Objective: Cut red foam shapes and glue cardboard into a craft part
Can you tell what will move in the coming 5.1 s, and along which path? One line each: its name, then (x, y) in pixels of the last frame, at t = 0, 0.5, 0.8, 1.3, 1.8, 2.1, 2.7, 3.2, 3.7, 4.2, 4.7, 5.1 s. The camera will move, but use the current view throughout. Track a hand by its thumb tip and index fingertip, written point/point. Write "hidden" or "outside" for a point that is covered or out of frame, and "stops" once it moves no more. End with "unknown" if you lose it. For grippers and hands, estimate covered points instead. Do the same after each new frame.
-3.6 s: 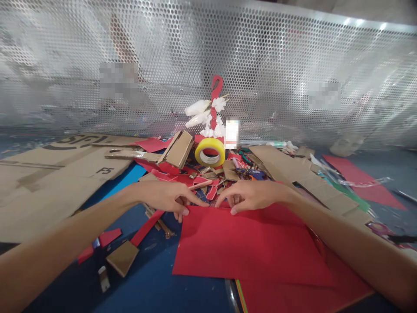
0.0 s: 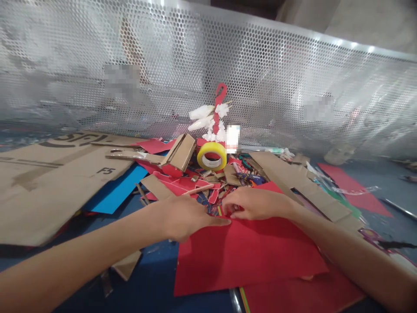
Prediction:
large red foam sheet: (246, 250) (240, 249) (240, 251) (243, 252) (238, 251) (237, 250) (229, 248) stops
pink marker pen: (200, 189) (207, 190) (212, 191) (224, 193) (228, 252) (235, 249) (227, 220) (210, 241) (201, 240) (203, 238) (201, 238) (200, 238)
left hand: (187, 226)/(226, 221) (183, 227)/(228, 221) (188, 227)/(227, 221) (191, 228)/(227, 222) (191, 227)/(204, 225) (191, 230)/(212, 227) (192, 227)/(204, 229) (195, 225)/(217, 225) (192, 225)/(217, 225) (190, 227)/(215, 228) stops
right hand: (234, 216)/(227, 218) (194, 188)/(193, 185) (192, 191)/(193, 192) (217, 177)/(219, 176) (219, 233)/(204, 240) (233, 281)/(204, 255) (205, 233)/(203, 237) (198, 255)/(189, 249) (190, 253)/(183, 247) (191, 249)/(184, 245) (191, 246)/(181, 246) (192, 247)/(181, 248)

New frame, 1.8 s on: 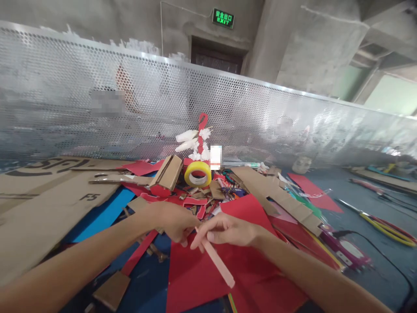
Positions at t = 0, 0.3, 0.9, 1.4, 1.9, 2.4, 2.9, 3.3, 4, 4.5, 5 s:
large red foam sheet: (225, 257) (223, 256) (217, 255) stops
pink marker pen: (216, 258) (222, 255) (214, 231) (201, 254) (192, 254) (194, 251) (192, 252) (191, 253) (194, 251) (202, 248) (210, 242)
left hand: (182, 244)/(194, 241) (182, 247)/(202, 242) (182, 244)/(195, 245) (185, 242)/(206, 239) (183, 242)/(207, 240) (181, 244)/(205, 243) (176, 247)/(207, 246) (178, 248)/(205, 244) (179, 245)/(204, 244) (180, 244)/(206, 241) (178, 247)/(206, 241)
right hand: (207, 241)/(194, 252) (220, 280)/(196, 265) (195, 245)/(194, 250) (190, 268)/(181, 264) (183, 266)/(175, 264) (183, 263)/(176, 262) (183, 261)/(173, 263) (183, 261)/(173, 265) (186, 258)/(177, 264) (195, 255)/(187, 259) (202, 250)/(194, 253)

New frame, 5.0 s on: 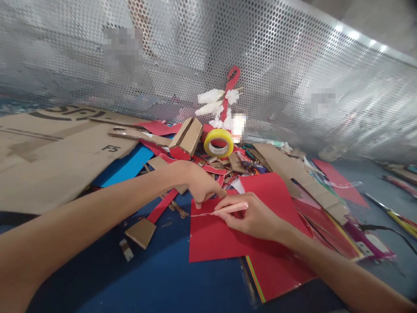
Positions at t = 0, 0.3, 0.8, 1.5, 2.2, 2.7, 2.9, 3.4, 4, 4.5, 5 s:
pink marker pen: (231, 209) (224, 212) (216, 213) (218, 213) (236, 210) (239, 209) stops
left hand: (198, 208)/(223, 207) (200, 207)/(221, 208) (201, 206)/(221, 209) (200, 209)/(222, 207) (199, 210)/(226, 208) (198, 210)/(225, 209) (197, 209)/(224, 209) (215, 208)/(224, 210) (212, 211)/(227, 209) stops
right hand: (224, 215)/(215, 216) (219, 217)/(210, 219) (210, 218)/(201, 221) (213, 218)/(205, 221) (231, 218)/(222, 219) (233, 216)/(225, 218) (234, 214)/(225, 215) (229, 213)/(222, 214) (231, 214)/(223, 212) (231, 215)/(225, 216) (233, 215)/(226, 216)

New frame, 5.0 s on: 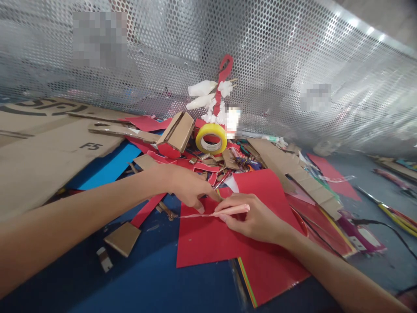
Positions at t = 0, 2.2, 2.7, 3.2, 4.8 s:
pink marker pen: (231, 210) (249, 198) (253, 199) (258, 199) (262, 195)
right hand: (224, 216)/(217, 217) (242, 208)/(240, 214) (245, 206)/(243, 213) (251, 207)/(247, 212) (254, 198)/(247, 198)

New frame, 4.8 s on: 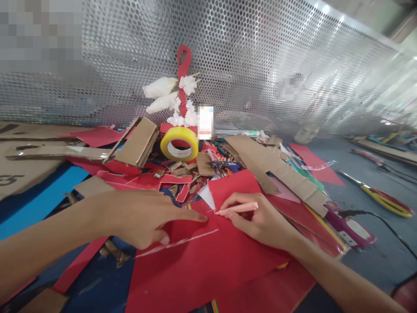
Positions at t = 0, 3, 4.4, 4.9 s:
large red foam sheet: (203, 250) (203, 250) (240, 256) (215, 238)
pink marker pen: (238, 209) (247, 193) (286, 180) (271, 140)
right hand: (229, 214)/(221, 215) (237, 197)/(228, 201) (279, 198)/(274, 192) (265, 168)/(256, 161)

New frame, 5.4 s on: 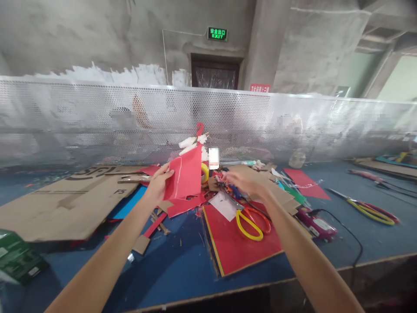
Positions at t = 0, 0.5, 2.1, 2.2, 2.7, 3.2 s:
left hand: (178, 171)/(177, 162) (188, 183)/(181, 171) unknown
right hand: (227, 176)/(224, 182) (211, 180)/(207, 192) (211, 188)/(206, 183) (210, 188)/(207, 183) (221, 195)/(220, 191) (245, 222)/(242, 211)

